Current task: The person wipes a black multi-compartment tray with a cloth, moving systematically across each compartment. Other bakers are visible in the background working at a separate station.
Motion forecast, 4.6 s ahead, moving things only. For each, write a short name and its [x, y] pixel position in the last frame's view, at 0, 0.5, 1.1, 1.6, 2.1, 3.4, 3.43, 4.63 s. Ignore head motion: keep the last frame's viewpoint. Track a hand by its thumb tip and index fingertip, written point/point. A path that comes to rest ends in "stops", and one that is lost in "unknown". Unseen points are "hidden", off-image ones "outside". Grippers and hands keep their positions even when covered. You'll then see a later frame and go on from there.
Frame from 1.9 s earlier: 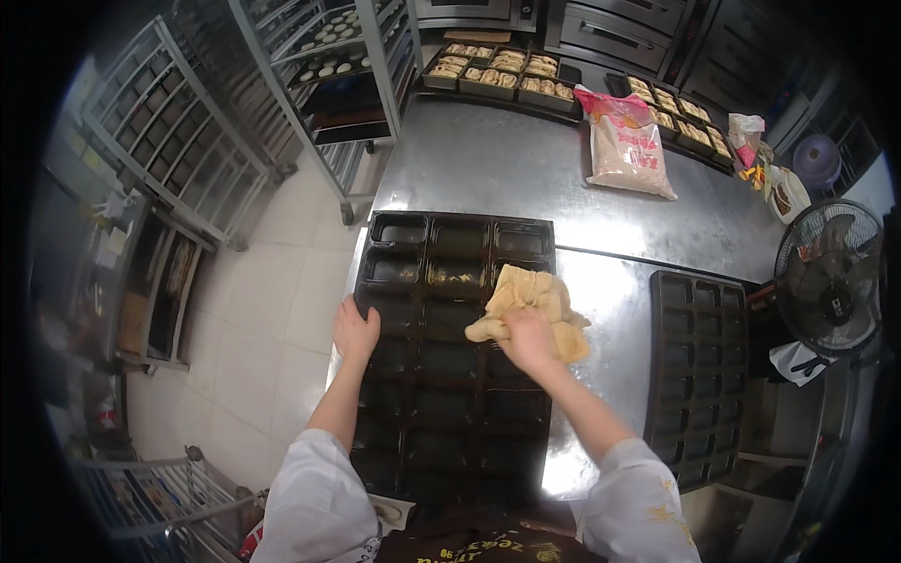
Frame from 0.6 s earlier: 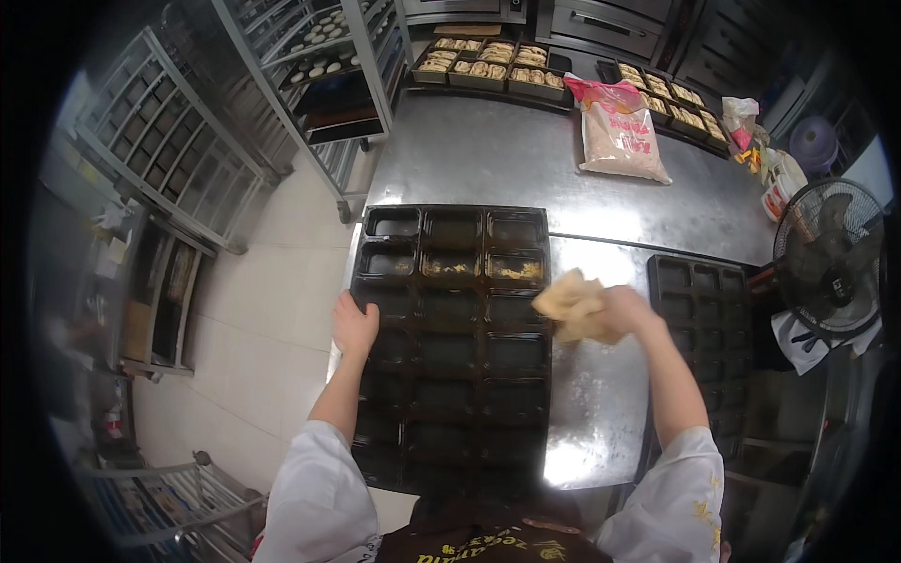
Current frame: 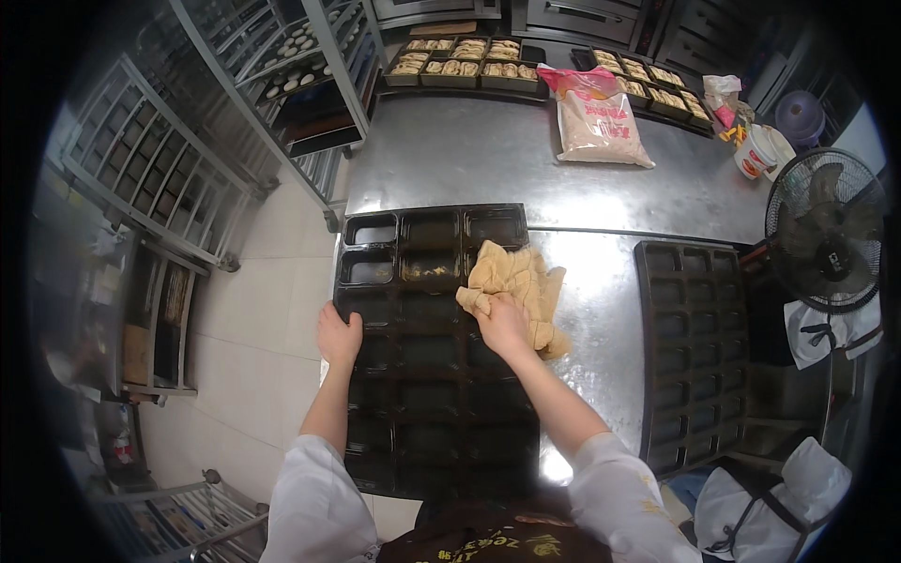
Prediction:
yellow cleaning cloth: [518, 290] [508, 298] [514, 300] [518, 301] [595, 306] [528, 310] [528, 309] [577, 287]
right hand: [480, 306]/[489, 298] [496, 334]/[498, 321] [472, 322]/[477, 301] [503, 315]/[499, 302] [606, 343]/[595, 325] [488, 322]/[479, 320] [488, 322]/[479, 321] [557, 240]/[550, 235]

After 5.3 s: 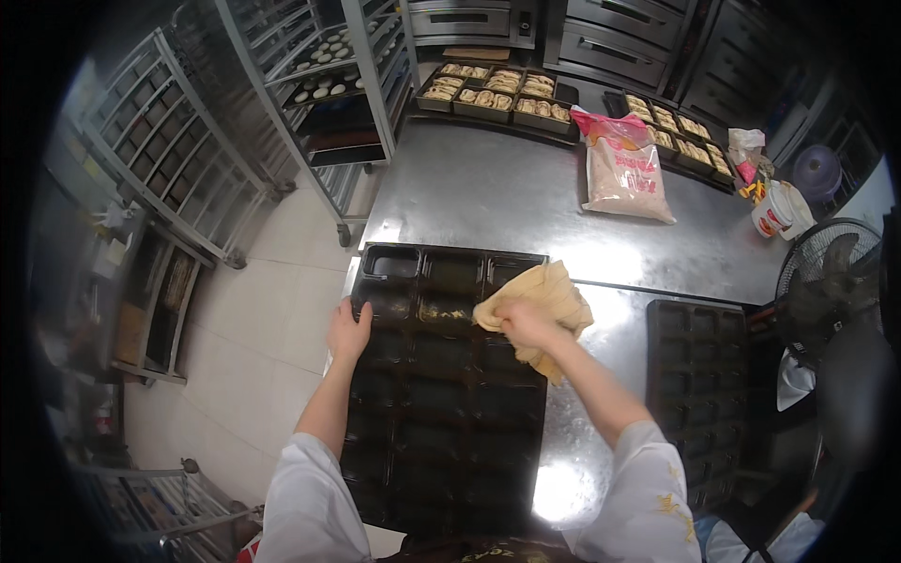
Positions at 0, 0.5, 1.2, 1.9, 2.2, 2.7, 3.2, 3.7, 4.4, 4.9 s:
right hand: [504, 320]/[500, 318] [496, 307]/[498, 302] [501, 303]/[508, 302] [492, 305]/[497, 305] [496, 315]/[494, 311] [523, 272]/[520, 275] [493, 318]/[489, 315] [512, 301]/[513, 298] [516, 288]/[521, 289] [490, 334]/[493, 318]

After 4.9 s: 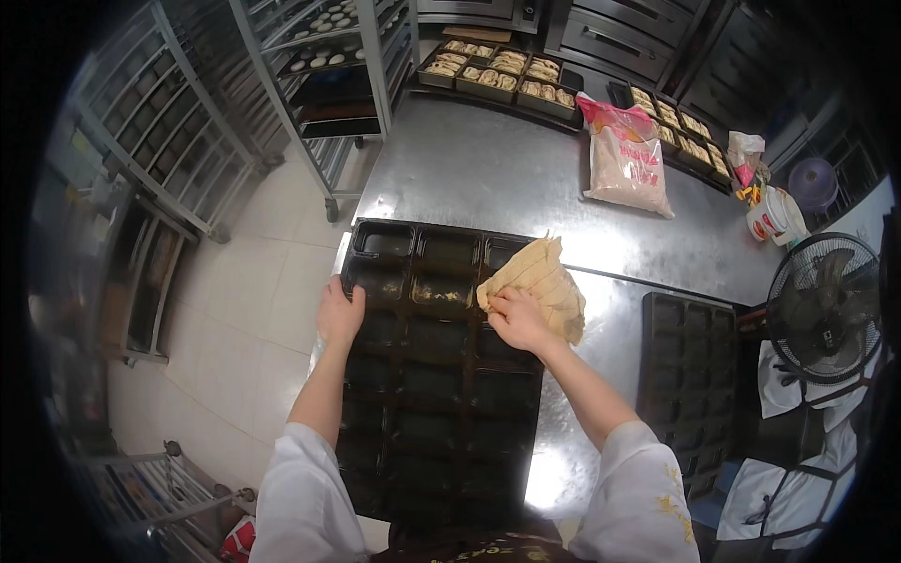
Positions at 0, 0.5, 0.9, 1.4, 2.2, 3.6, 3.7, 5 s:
yellow cleaning cloth: [539, 286] [536, 288] [542, 277] [535, 282] [533, 275] [605, 351] [613, 330] [598, 278]
right hand: [486, 318]/[490, 302] [482, 343]/[504, 311] [504, 336]/[529, 314] [473, 326]/[498, 304] [484, 321]/[499, 310] [613, 333]/[617, 329] [642, 293]/[629, 291] [637, 266]/[642, 267]

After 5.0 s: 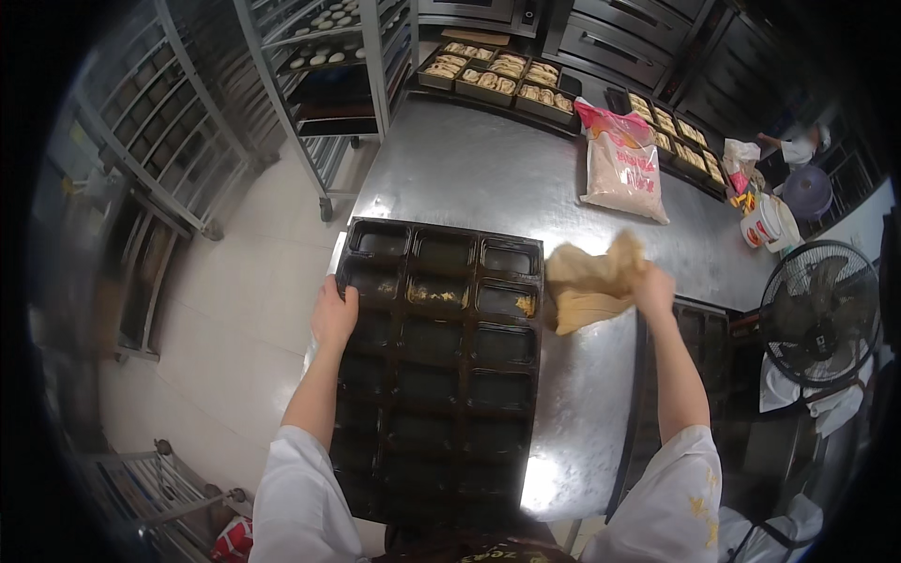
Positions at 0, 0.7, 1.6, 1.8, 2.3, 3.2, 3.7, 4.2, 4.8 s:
yellow cleaning cloth: [593, 283] [548, 293] [548, 290] [562, 271] [546, 281] [539, 294] [548, 290] [590, 282] [561, 293]
right hand: [632, 272]/[636, 272] [550, 311]/[537, 298] [546, 297]/[545, 288] [548, 279]/[546, 270] [527, 313]/[537, 309] [497, 314]/[496, 292] [530, 305]/[537, 295] [565, 274]/[574, 276] [540, 302]/[536, 291]

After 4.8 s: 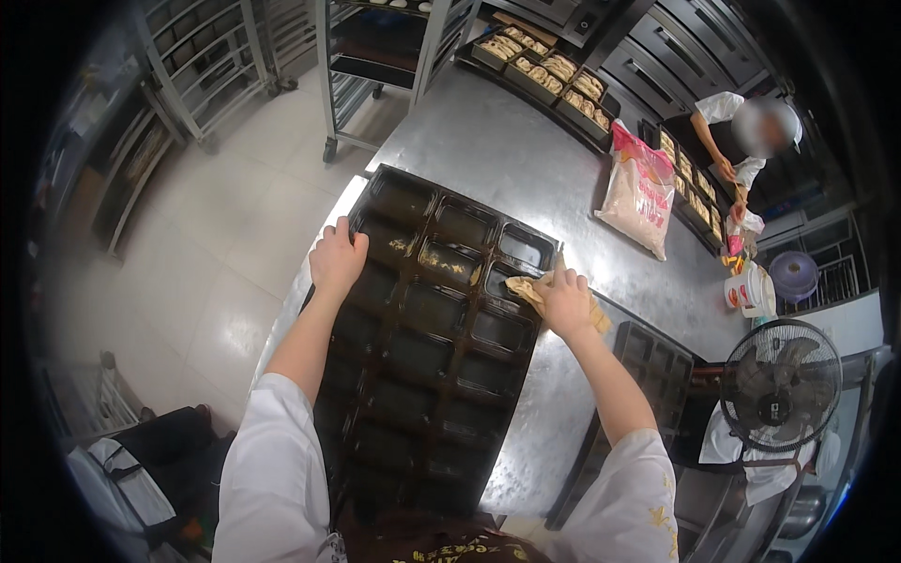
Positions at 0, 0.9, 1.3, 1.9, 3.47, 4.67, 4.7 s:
yellow cleaning cloth: [558, 296] [557, 296] [561, 298] [569, 293] [541, 292] stops
right hand: [536, 299]/[535, 288] [531, 299]/[531, 289] [531, 294]/[528, 293] [581, 277]/[584, 276] [491, 287]/[492, 276] [481, 288]/[492, 266] [481, 289]/[492, 267]

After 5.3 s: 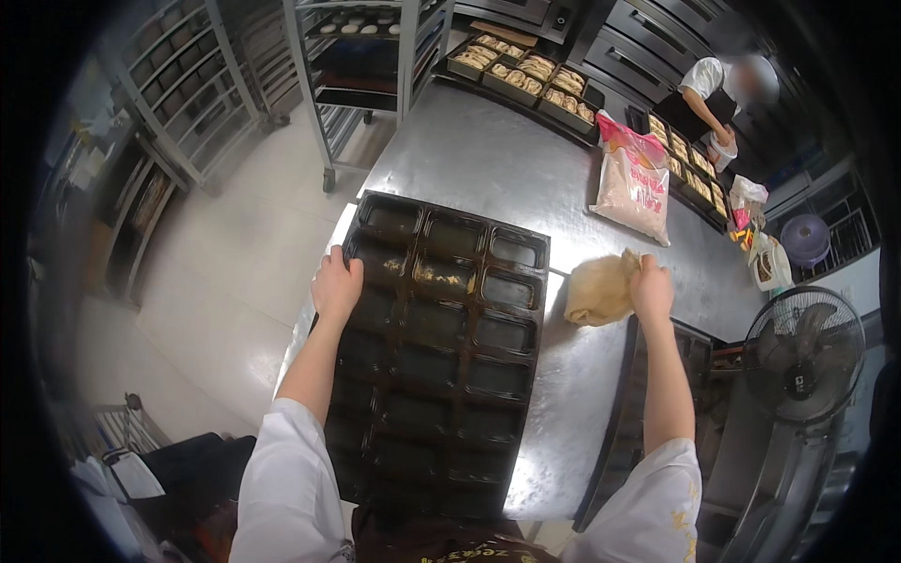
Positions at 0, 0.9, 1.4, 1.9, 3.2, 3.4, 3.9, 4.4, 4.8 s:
yellow cleaning cloth: [601, 289] [546, 295] [590, 313] [548, 285] [556, 304] [575, 302] [607, 302] [597, 296] [539, 283]
right hand: [640, 272]/[641, 267] [534, 301]/[532, 294] [611, 284]/[614, 277] [534, 310]/[522, 299] [542, 303]/[543, 299] [598, 305]/[599, 304] [649, 284]/[651, 280] [581, 325]/[585, 316] [512, 309]/[506, 297]

